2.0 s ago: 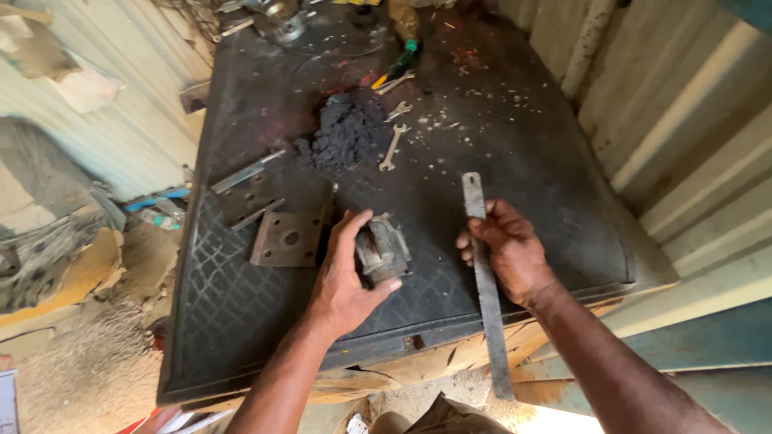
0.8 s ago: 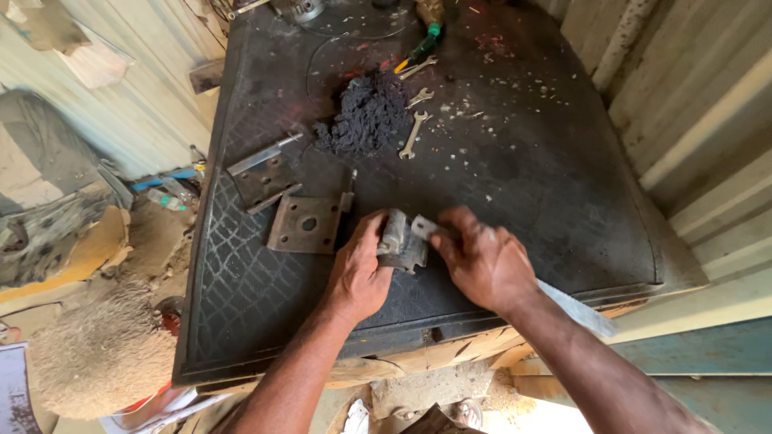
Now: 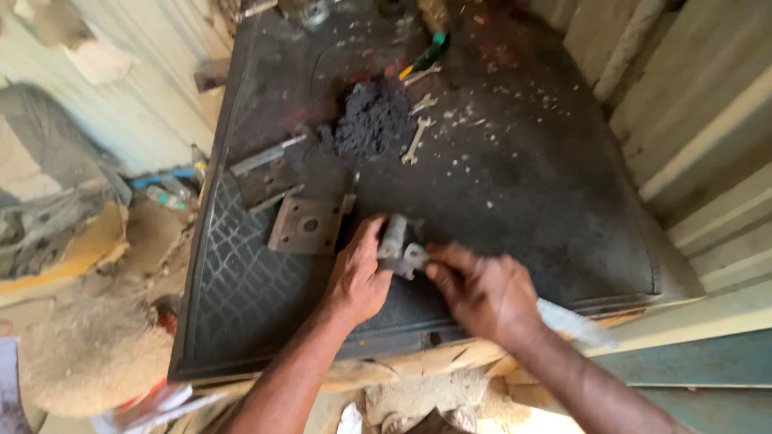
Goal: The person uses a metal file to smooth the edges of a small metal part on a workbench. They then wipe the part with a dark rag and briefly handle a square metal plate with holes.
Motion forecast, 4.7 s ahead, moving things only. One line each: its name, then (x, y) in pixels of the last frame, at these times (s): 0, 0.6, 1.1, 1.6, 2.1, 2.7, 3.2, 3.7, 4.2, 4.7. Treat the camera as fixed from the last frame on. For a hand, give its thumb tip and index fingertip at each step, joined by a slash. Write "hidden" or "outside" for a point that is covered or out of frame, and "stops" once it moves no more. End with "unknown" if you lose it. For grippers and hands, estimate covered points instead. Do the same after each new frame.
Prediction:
long flat metal file: (552, 316) (572, 321) (564, 299) (559, 301) (560, 329) (559, 317) (548, 290) (537, 293) (546, 283) (529, 276)
left hand: (388, 252)/(386, 216) (396, 266)/(394, 216) (399, 268)/(400, 217) (396, 265)/(397, 217) (402, 264)/(401, 215) (404, 263)/(401, 216) (405, 264)/(401, 217) (407, 265)/(401, 215) (418, 272)/(405, 211) (420, 290)/(404, 211)
right hand: (432, 257)/(431, 240) (464, 257)/(463, 236) (451, 264)/(440, 254) (442, 264)/(439, 251) (447, 265)/(447, 247) (448, 278)/(452, 269) (436, 270)/(443, 261) (429, 265)/(434, 257) (432, 272)/(430, 259) (434, 269)/(444, 259)

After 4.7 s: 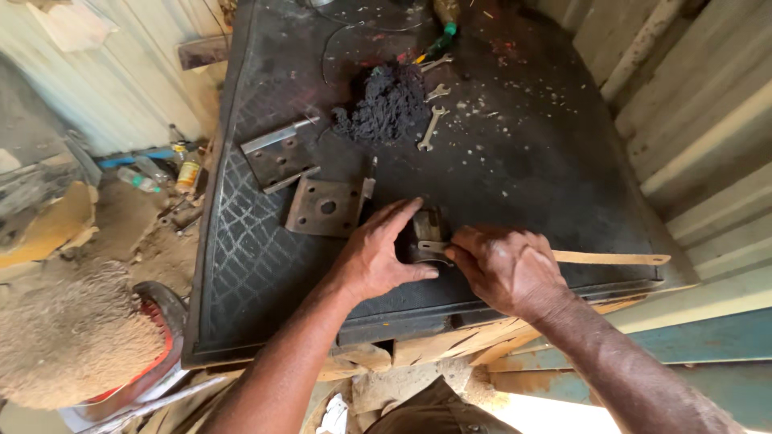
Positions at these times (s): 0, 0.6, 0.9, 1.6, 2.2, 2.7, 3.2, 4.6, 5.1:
long flat metal file: (563, 257) (598, 291) (570, 224) (523, 196) (534, 197) stops
dark rag: (386, 104) (386, 104) (386, 104) (386, 104) (396, 93) (374, 191) (420, 334) (506, 295) (493, 287)
left hand: (431, 276)/(417, 198) (437, 275)/(414, 186) (440, 278)/(414, 192) (426, 220)/(406, 163) (379, 91)/(371, 69) (331, 160)/(314, 127) (415, 310)/(410, 298) (436, 263)/(424, 205) (421, 287)/(422, 207)
right hand: (451, 254)/(459, 245) (484, 248)/(487, 240) (521, 217)/(523, 204) (496, 221)/(522, 181) (496, 218)/(522, 181) (500, 216)/(524, 180) (428, 358)/(443, 284) (482, 306)/(463, 279) (453, 270)/(446, 243)

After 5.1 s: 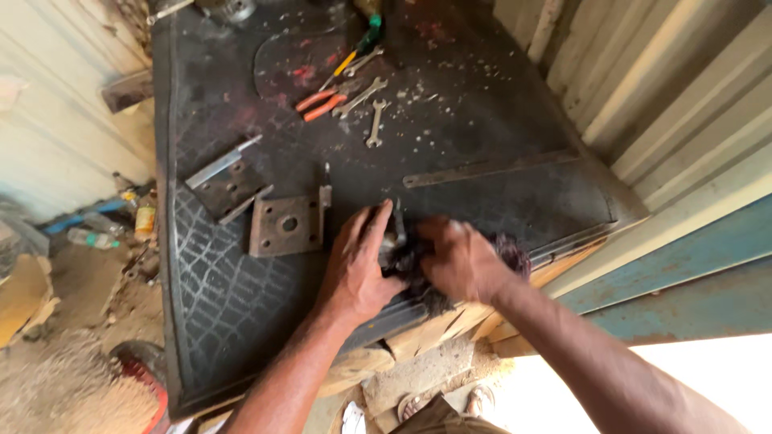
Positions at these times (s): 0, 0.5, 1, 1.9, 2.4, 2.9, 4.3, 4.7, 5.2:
dark rag: (470, 263) (462, 238) (495, 252) (477, 236) (475, 234) (478, 227) (433, 208) (490, 222) (486, 233)
left hand: (402, 280)/(384, 202) (405, 280)/(382, 206) (406, 274)/(378, 209) (406, 282)/(373, 203) (406, 289)/(373, 202) (406, 282)/(365, 197) (395, 270)/(374, 227) (400, 267)/(375, 222) (394, 267)/(377, 221)
right hand: (429, 256)/(417, 232) (472, 221)/(468, 194) (437, 288)/(421, 246) (462, 279)/(435, 258) (442, 301)/(425, 267) (456, 276)/(429, 269) (439, 222)/(417, 193) (447, 277)/(419, 226) (454, 293)/(436, 292)

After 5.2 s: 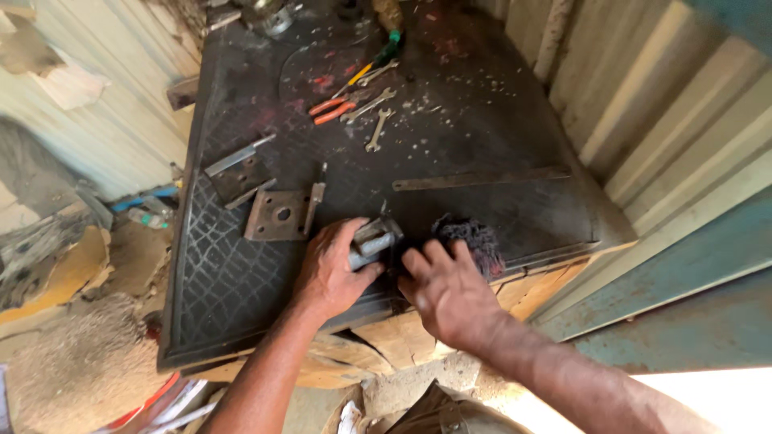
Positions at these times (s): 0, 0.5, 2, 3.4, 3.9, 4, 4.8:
dark rag: (466, 241) (472, 216) (422, 234) (465, 223) (519, 187) (520, 183) (527, 185)
left hand: (378, 265)/(366, 219) (376, 271)/(376, 218) (402, 270)/(371, 215) (398, 274)/(372, 216) (401, 286)/(341, 231) (403, 288)/(341, 235) (407, 295)/(341, 240)
right hand: (432, 297)/(418, 295) (486, 239)/(483, 207) (425, 248)/(413, 223) (467, 267)/(436, 262) (508, 206)/(520, 183) (517, 197)/(537, 189) (523, 193)/(558, 177)

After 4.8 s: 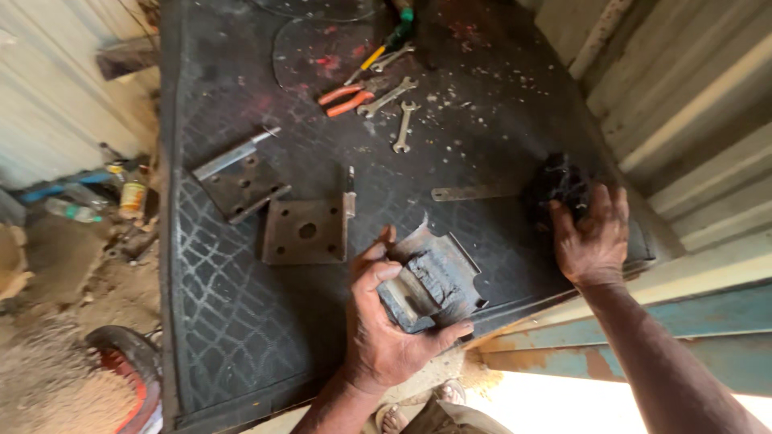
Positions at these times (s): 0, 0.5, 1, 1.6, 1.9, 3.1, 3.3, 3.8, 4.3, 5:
small curved metal bracket part: (429, 282) (431, 282) (423, 277) (427, 277) (430, 274) (366, 249) (353, 238) (384, 229) (429, 253) (424, 255)
dark rag: (560, 192) (556, 189) (551, 191) (550, 190) (548, 190) (553, 191) (552, 191) (553, 190) (552, 191) (474, 135)
left hand: (467, 326)/(395, 268) (469, 327)/(397, 265) (463, 322)/(391, 264) (463, 321)/(394, 263) (464, 314)/(400, 261) (316, 247)/(371, 227) (297, 238)/(368, 215) (396, 261)/(378, 211) (460, 285)/(391, 207) (364, 242)/(275, 194)
right hand: (555, 201)/(593, 185) (551, 205)/(582, 193) (546, 206)/(575, 192) (545, 204)/(577, 189) (545, 206)/(575, 195) (544, 206)/(581, 186) (547, 205)/(573, 203) (547, 206)/(577, 207) (549, 208)/(575, 205) (474, 168)/(510, 104)

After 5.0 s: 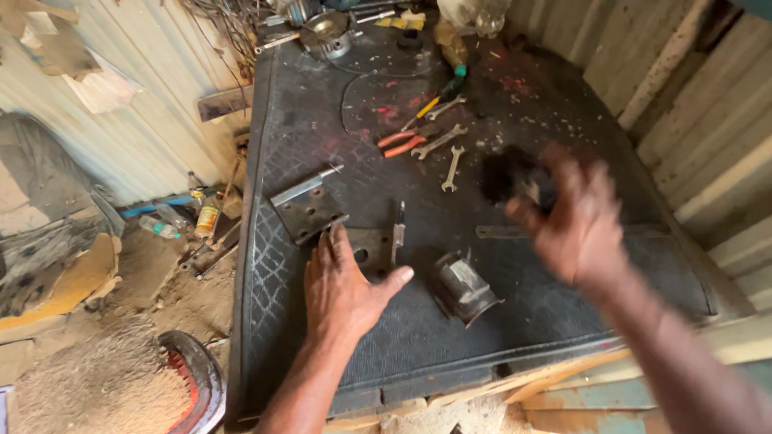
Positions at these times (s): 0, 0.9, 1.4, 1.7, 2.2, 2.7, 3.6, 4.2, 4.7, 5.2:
small curved metal bracket part: (464, 288) (515, 254) (460, 238) (471, 233) (477, 229) (489, 222) (489, 226) (494, 231) stops
dark rag: (519, 178) (531, 191) stops
square metal plate with large center hole and pin: (365, 254) (408, 272) (407, 275) (419, 286) (429, 290) (433, 297) stops
square metal plate with small holes and pin: (309, 209) (309, 209) (309, 209) (309, 209) (309, 209) (309, 209) (334, 209) (402, 276) (384, 266) (402, 307)
left hand: (408, 271)/(334, 222) (357, 260)/(415, 247) (355, 251)/(420, 252) (368, 253)/(421, 254) (382, 253)/(424, 261) (429, 256)/(422, 309) (356, 249)/(308, 184) (424, 321)/(382, 240) (407, 305)/(350, 225) (353, 290)/(412, 242)
right hand: (516, 209)/(554, 151) (544, 254)/(534, 234) (465, 256)/(466, 219) (479, 246)/(484, 216) (480, 242)/(490, 209) (495, 236)/(506, 201) (495, 238)/(504, 205) (517, 246)/(514, 199) (498, 255)/(508, 221) (506, 256)/(505, 231)

